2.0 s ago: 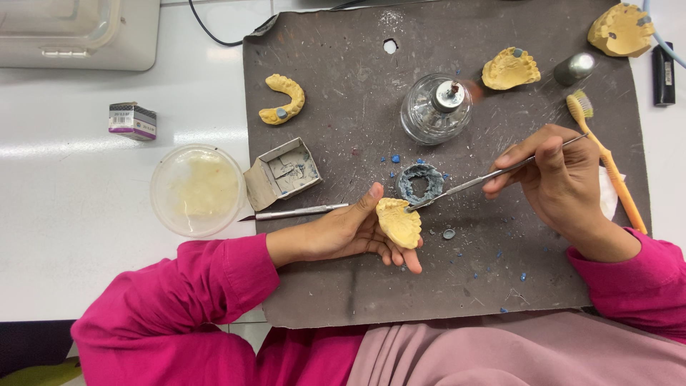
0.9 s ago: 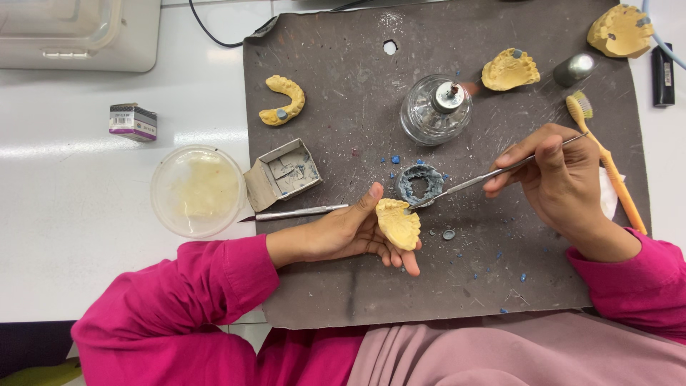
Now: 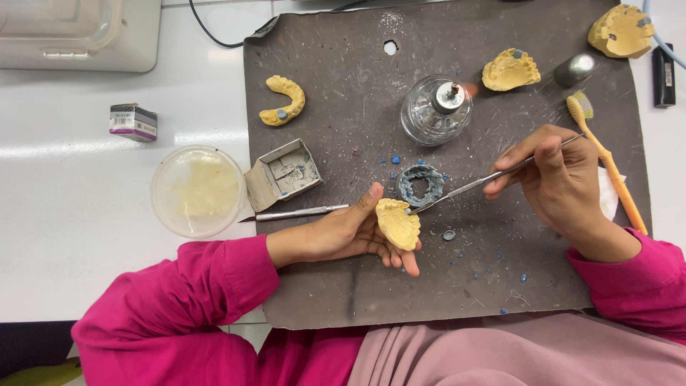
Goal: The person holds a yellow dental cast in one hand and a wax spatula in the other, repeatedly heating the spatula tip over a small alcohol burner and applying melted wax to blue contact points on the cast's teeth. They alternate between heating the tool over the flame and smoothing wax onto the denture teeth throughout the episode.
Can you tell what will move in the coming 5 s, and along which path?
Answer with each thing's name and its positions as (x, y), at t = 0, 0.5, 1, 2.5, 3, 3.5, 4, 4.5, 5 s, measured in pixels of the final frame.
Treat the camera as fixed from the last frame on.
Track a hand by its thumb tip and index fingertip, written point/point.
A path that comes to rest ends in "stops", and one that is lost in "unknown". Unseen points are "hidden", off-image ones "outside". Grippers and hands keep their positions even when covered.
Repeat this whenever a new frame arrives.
yellow upper dental cast: (399, 224) (398, 224) (398, 225) (388, 236) stops
metal wax spatula: (497, 174) (497, 172) (499, 172) (519, 141) (543, 101) (544, 97) (541, 96) stops
left hand: (372, 183)/(417, 245) (372, 183)/(416, 245) (372, 184)/(415, 246) (373, 191)/(399, 259) stops
right hand: (556, 147)/(515, 166) (556, 146)/(515, 164) (560, 144)/(516, 165) (595, 101)/(550, 141) (621, 90)/(572, 113) (618, 86)/(570, 111) stops

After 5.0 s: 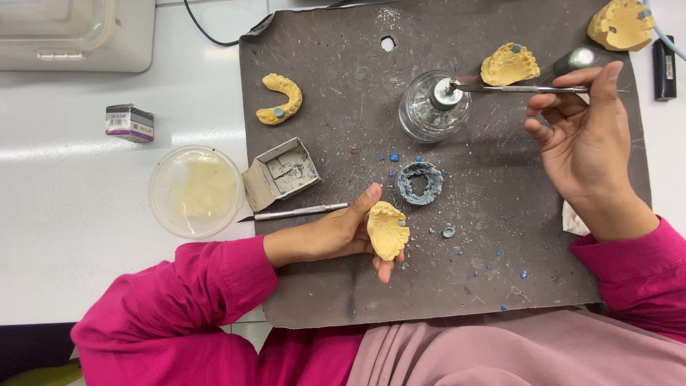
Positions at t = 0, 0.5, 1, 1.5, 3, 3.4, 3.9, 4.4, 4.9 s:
metal wax spatula: (538, 89) (527, 113) (514, 123) (507, 129) (524, 116) (540, 96) (541, 86) (502, 155) (495, 168)
right hand: (618, 78)/(569, 102) (586, 90)/(552, 116) (566, 84)/(539, 117) (553, 93)/(526, 119) (587, 80)/(551, 113) (619, 74)/(571, 105) (620, 73)/(574, 101) (567, 109)/(533, 147) (550, 127)/(513, 159)

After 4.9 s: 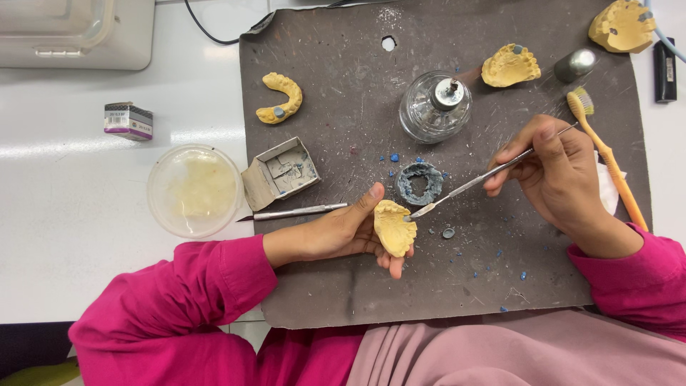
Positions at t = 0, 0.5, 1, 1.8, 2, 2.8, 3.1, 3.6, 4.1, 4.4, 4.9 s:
right hand: (550, 128)/(513, 161) (552, 131)/(514, 162) (555, 133)/(516, 162) (555, 133)/(516, 162) (555, 135)/(516, 164) (558, 136)/(518, 167) stops

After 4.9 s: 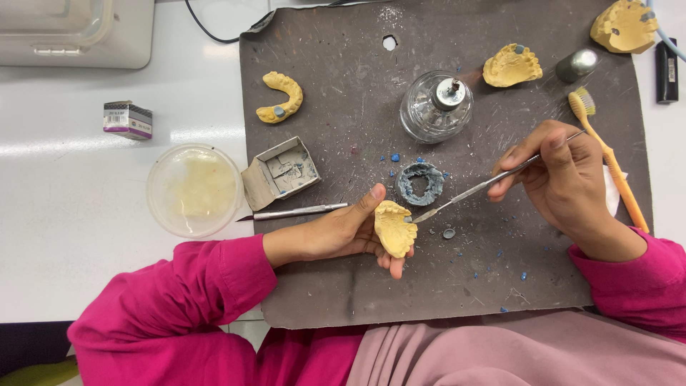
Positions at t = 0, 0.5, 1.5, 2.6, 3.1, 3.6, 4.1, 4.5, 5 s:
metal wax spatula: (498, 177) (500, 174) (500, 179) (500, 183) (502, 182) (503, 178) (520, 151) (522, 144) (523, 141)
left hand: (375, 185)/(409, 247) (374, 186)/(410, 248) (377, 185)/(411, 250) (376, 187)/(410, 251) (376, 186)/(411, 250) (375, 185)/(409, 249) (375, 188)/(407, 249) (385, 210)/(417, 249) (377, 186)/(418, 248)
right hand: (562, 138)/(520, 167) (563, 137)/(520, 165) (566, 147)/(521, 171) (568, 157)/(521, 176) (567, 155)/(522, 176) (570, 151)/(524, 173) (594, 105)/(550, 150) (595, 100)/(554, 144) (595, 98)/(554, 142)

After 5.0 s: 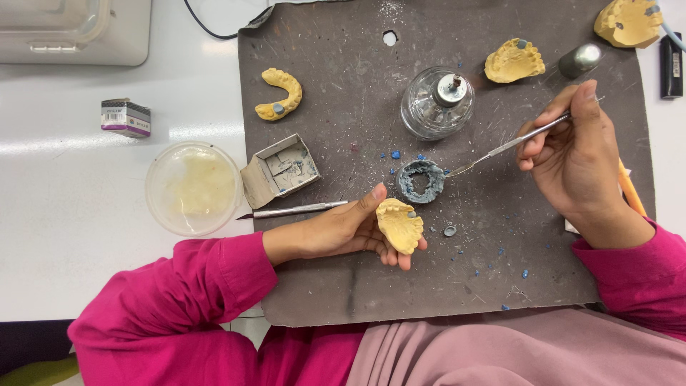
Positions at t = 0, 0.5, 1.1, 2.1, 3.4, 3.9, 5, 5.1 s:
yellow upper dental cast: (400, 226) (394, 228) (399, 235) (399, 207) (399, 204) (400, 205) (400, 211) (400, 211)
metal wax spatula: (525, 137) (524, 135) (523, 135) (540, 129) (522, 124) (514, 123) (520, 172) (518, 175)
left hand: (377, 184)/(419, 245) (376, 182)/(412, 238) (382, 196)/(418, 249) (400, 241)/(411, 179) (400, 237)/(410, 175) (402, 238)/(412, 176) (403, 245)/(409, 184) (403, 245)/(410, 184)
right hand: (598, 93)/(556, 138) (597, 93)/(555, 136) (596, 92)/(554, 136) (623, 94)/(574, 137) (590, 89)/(552, 123) (569, 81)/(536, 114) (602, 144)/(547, 167) (601, 150)/(544, 172)

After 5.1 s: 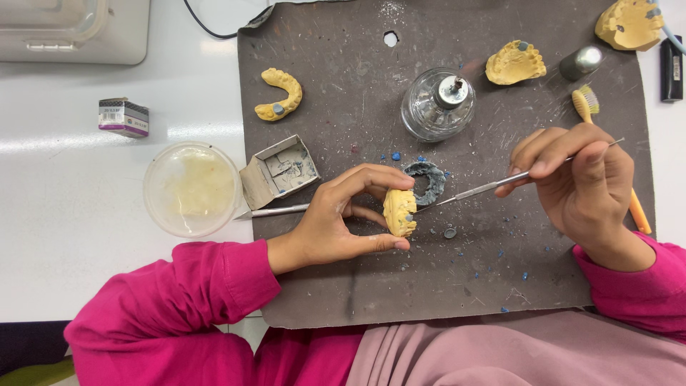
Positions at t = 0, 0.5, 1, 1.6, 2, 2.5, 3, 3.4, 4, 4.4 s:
right hand: (601, 152)/(544, 175) (601, 164)/(541, 183) (604, 172)/(544, 181) (604, 178)/(542, 186) (604, 176)/(542, 184) (603, 175)/(542, 185) (603, 175)/(541, 185) (605, 174)/(542, 184) stops

